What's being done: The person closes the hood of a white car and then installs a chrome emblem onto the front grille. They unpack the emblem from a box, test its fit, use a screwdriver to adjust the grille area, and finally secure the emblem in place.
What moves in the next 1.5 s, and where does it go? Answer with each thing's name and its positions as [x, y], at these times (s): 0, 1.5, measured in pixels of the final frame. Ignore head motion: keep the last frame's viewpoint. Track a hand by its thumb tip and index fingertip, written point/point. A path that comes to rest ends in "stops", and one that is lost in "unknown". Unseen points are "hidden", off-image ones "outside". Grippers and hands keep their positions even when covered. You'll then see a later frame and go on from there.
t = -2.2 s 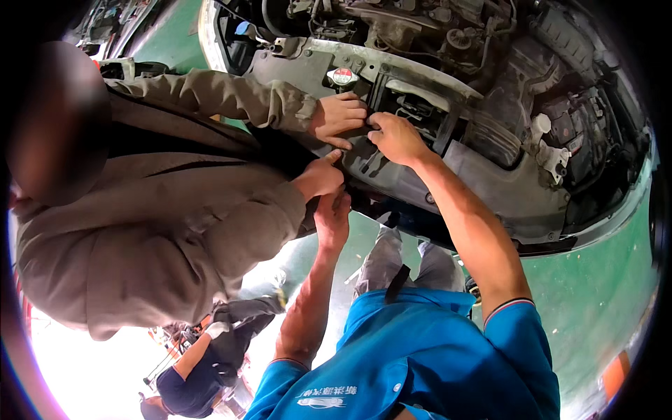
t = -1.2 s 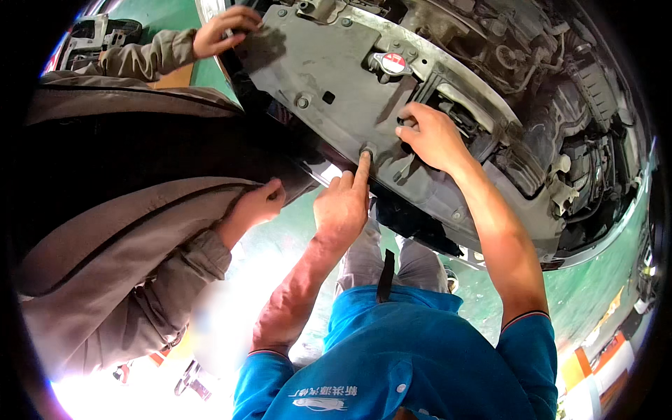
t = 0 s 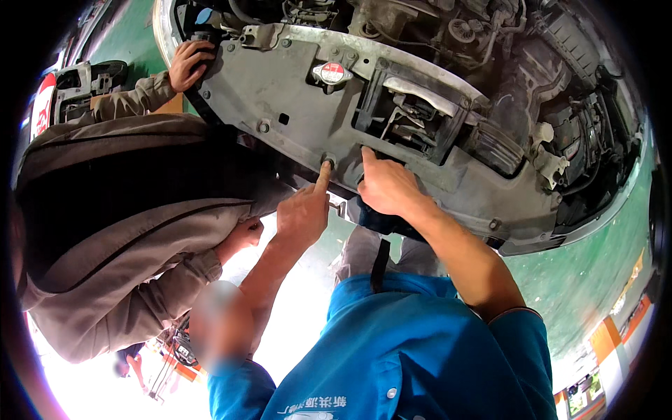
left hand: [325, 199]/[324, 162] [323, 238]/[319, 220]

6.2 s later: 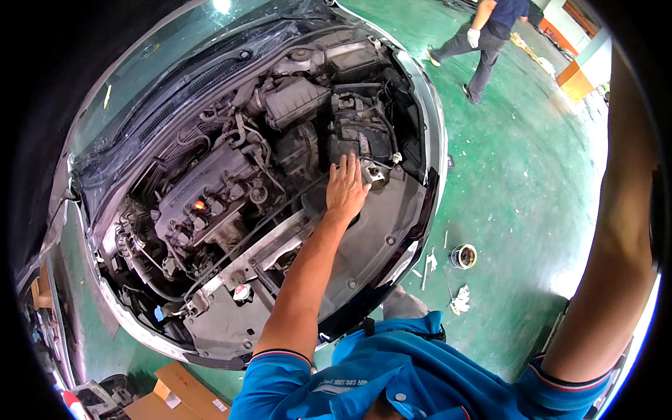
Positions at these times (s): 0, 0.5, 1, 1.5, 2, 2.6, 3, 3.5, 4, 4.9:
white car hood: hidden hidden [200, 149] [270, 175] [282, 179] [265, 204] [267, 200] [256, 187] [258, 200] [256, 196]
left hand: [367, 185]/[357, 159] [380, 203]/[366, 178] outside/[188, 415] [281, 349]/[285, 336] [295, 346]/[300, 343] [291, 330]/[294, 318] [324, 318]/[323, 310] [328, 314]/[329, 313] [316, 317]/[315, 306] [307, 318]/[306, 303]

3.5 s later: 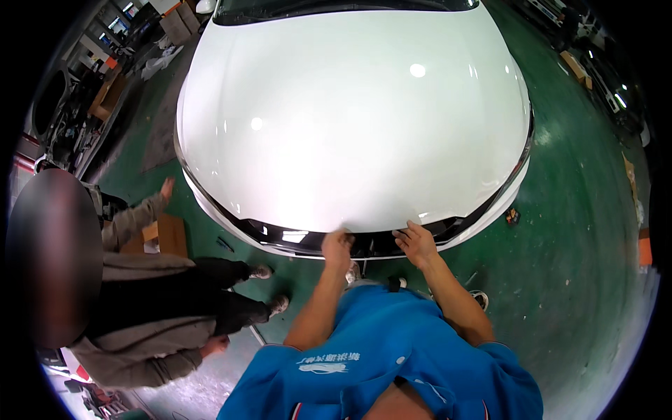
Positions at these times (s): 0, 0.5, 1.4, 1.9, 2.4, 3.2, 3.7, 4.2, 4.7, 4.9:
left hand: [343, 230]/[344, 229] [334, 221]/[339, 213] [328, 213]/[336, 204] [328, 211]/[340, 207] [308, 208]/[322, 203] [296, 220]/[286, 226] [291, 225]/[293, 228] [304, 292]/[300, 292] [305, 319]/[305, 317] [293, 362]/[292, 363]
right hand: [410, 223]/[401, 223] [409, 217]/[401, 216] [411, 217]/[402, 217] [407, 216]/[398, 216] [401, 215]/[395, 215] [394, 252]/[392, 252] [421, 256]/[426, 253] [442, 245]/[450, 237] [380, 273]/[382, 265] [362, 253]/[362, 247]

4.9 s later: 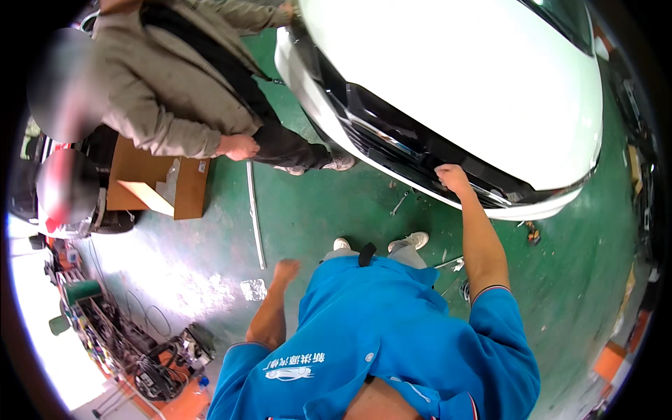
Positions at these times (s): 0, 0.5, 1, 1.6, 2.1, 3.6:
left hand: [298, 267]/[296, 267] [288, 285]/[291, 285] [280, 299]/[283, 299] [241, 295]/[245, 296] [224, 269]/[228, 268] [226, 294]/[236, 295]
right hand: [436, 176]/[436, 173] [400, 153]/[400, 154] [370, 140]/[371, 141] [329, 220]/[334, 216] [309, 220]/[314, 217] [278, 198]/[287, 211]

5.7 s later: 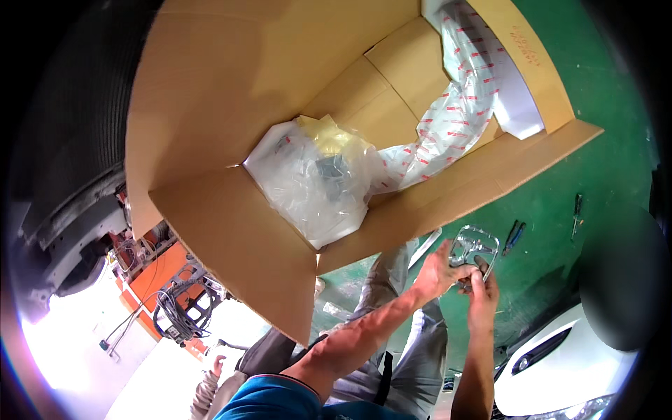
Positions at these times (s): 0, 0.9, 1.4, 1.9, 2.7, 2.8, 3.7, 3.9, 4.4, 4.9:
chrome Honda emblem: [474, 253] outside outside outside hidden hidden hidden hidden hidden outside
left hand: [473, 269]/[453, 241] outside outside/[445, 417] outside outside unknown
right hand: [479, 275]/[474, 265] outside/[502, 410] outside outside outside outside outside outside outside outside

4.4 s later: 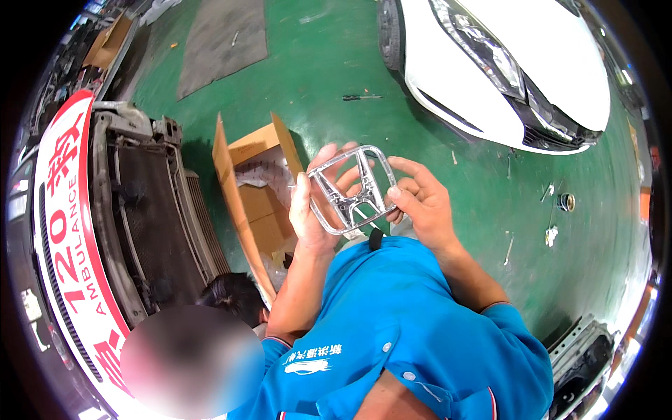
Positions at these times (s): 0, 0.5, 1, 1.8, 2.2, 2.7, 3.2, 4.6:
chrome Honda emblem: [353, 190] [405, 189] [518, 198] [566, 197] [572, 176] [574, 154] [573, 153] [578, 163]
left hand: [296, 173]/[334, 145] [372, 162]/[391, 167] [504, 188]/[502, 188] [561, 192]/[557, 192] [567, 174]/[565, 171] [566, 150]/[567, 145] [565, 151]/[565, 145] [568, 164]/[563, 156]
right hand: [395, 192]/[389, 165] [433, 210]/[435, 191] [535, 203]/[528, 205] [571, 210]/[569, 206] [578, 185]/[578, 181] [578, 157]/[579, 152] [576, 153]/[577, 149] [580, 165]/[580, 162]

